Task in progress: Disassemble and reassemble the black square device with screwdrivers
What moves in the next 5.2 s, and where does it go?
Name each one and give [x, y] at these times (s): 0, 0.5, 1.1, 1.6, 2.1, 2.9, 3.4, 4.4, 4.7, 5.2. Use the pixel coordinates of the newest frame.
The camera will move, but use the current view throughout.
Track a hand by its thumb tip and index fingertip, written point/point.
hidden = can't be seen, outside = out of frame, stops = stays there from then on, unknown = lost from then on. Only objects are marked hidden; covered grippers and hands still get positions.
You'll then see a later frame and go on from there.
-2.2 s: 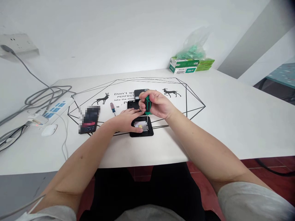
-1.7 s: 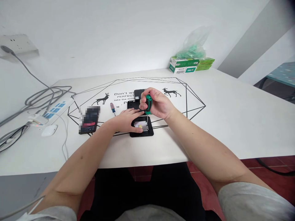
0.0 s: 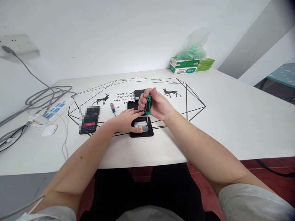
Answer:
green and black screwdriver: [148, 107] [147, 108] [147, 109] [147, 109] [147, 108] [147, 108] [146, 108] [146, 100] [148, 98] [149, 97]
left hand: [142, 132]/[144, 113] [143, 132]/[145, 113] [143, 132]/[144, 113] [143, 132]/[144, 113] [142, 132]/[144, 113] [143, 132]/[144, 113] [142, 131]/[144, 113] [143, 128]/[143, 114] [140, 120]/[138, 120] [133, 110]/[133, 113]
right hand: [148, 86]/[146, 97] [149, 91]/[144, 98] [144, 97]/[144, 98] [144, 95]/[143, 96] [146, 91]/[144, 96] [143, 92]/[141, 95] [138, 99]/[140, 95] [146, 88]/[147, 84] [149, 85]/[150, 82] [150, 84]/[153, 82]

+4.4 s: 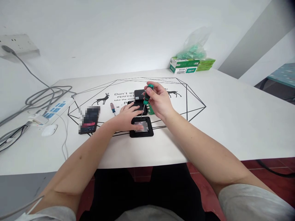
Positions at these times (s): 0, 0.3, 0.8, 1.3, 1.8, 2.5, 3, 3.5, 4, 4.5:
green and black screwdriver: [146, 100] [148, 98] [149, 97] [154, 96] [154, 96] [153, 97] [155, 98] [159, 95] [174, 111] [173, 104]
left hand: [143, 128]/[143, 114] [140, 120]/[138, 120] [133, 110]/[133, 113] [116, 105]/[118, 108] [115, 105]/[117, 108] [115, 106]/[117, 108] [126, 107]/[126, 103] [137, 123]/[135, 112] [138, 124]/[136, 112] [137, 119]/[135, 109]
right hand: [146, 88]/[147, 84] [149, 85]/[150, 82] [150, 84]/[153, 82] [152, 82]/[156, 83] [152, 82]/[154, 83] [152, 83]/[154, 85] [153, 81]/[153, 84] [154, 96]/[155, 95] [167, 104]/[169, 100] [143, 126]/[140, 119]

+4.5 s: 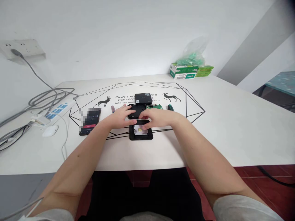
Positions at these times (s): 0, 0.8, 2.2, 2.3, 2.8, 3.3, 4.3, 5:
silver metal plate with yellow pad: [140, 130] [138, 130] [157, 128] stops
green circuit board: [155, 107] [155, 107] [151, 112] [151, 112] [149, 108] [143, 107] [134, 111] [134, 111]
black square housing shell: [137, 111] [137, 111] [138, 113] [138, 113] [139, 114] [138, 114] [134, 117] [134, 117]
left hand: [137, 122]/[135, 112] [137, 124]/[134, 117] [132, 119]/[132, 120] [132, 119]/[132, 121] [133, 119]/[133, 121] [135, 116]/[133, 104] [135, 116]/[132, 107] [134, 116]/[131, 111]
right hand: [143, 129]/[140, 122] [142, 134]/[143, 130] [160, 119]/[156, 120] [158, 119]/[156, 119] [153, 110]/[153, 112] [148, 109]/[147, 111] [139, 116]/[136, 115] [137, 116]/[136, 113]

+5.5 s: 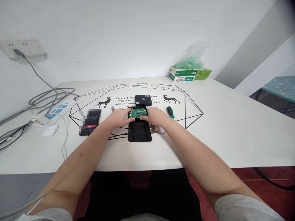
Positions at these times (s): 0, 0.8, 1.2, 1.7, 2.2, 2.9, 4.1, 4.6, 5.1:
left hand: [133, 118]/[131, 112] [133, 118]/[132, 113] [134, 118]/[132, 113] [134, 117]/[131, 113] [134, 118]/[131, 113] [133, 118]/[132, 113] [133, 118]/[131, 109] [134, 138]/[137, 113] [135, 133]/[135, 113]
right hand: [141, 118]/[147, 118] [140, 117]/[146, 117] [142, 117]/[147, 118] [142, 117]/[147, 119] [142, 118]/[146, 118] [143, 118]/[144, 116] [144, 117]/[145, 118] [158, 136]/[158, 129] [157, 134]/[154, 124]

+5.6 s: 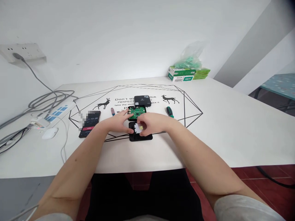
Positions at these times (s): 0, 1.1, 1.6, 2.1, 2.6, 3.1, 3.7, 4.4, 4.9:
green and black screwdriver: [171, 114] [171, 114] [168, 115] [167, 115] [159, 107] [142, 96] hidden hidden hidden
left hand: [133, 133]/[132, 114] [131, 122]/[128, 109] [118, 113]/[118, 111] [116, 111]/[118, 113] [126, 104]/[124, 107] [134, 113]/[131, 114] stops
right hand: [142, 134]/[142, 128] [154, 104]/[159, 98] [161, 114]/[166, 110] [159, 114]/[162, 111] [154, 101]/[156, 99] [155, 90]/[155, 86] [152, 91]/[153, 88] [151, 92]/[152, 88] [151, 92]/[154, 82]

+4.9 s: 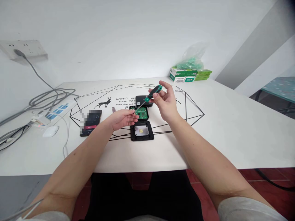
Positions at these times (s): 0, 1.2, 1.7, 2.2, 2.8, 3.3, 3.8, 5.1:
green and black screwdriver: [149, 97] [139, 109] stops
left hand: [135, 111]/[134, 114] [134, 123]/[131, 111] stops
right hand: [154, 93]/[156, 82] [137, 109]/[138, 98] [135, 112]/[135, 100] [139, 107]/[137, 98] [138, 108]/[139, 100] [139, 110]/[135, 100] [134, 113]/[140, 102] [144, 104]/[137, 98]

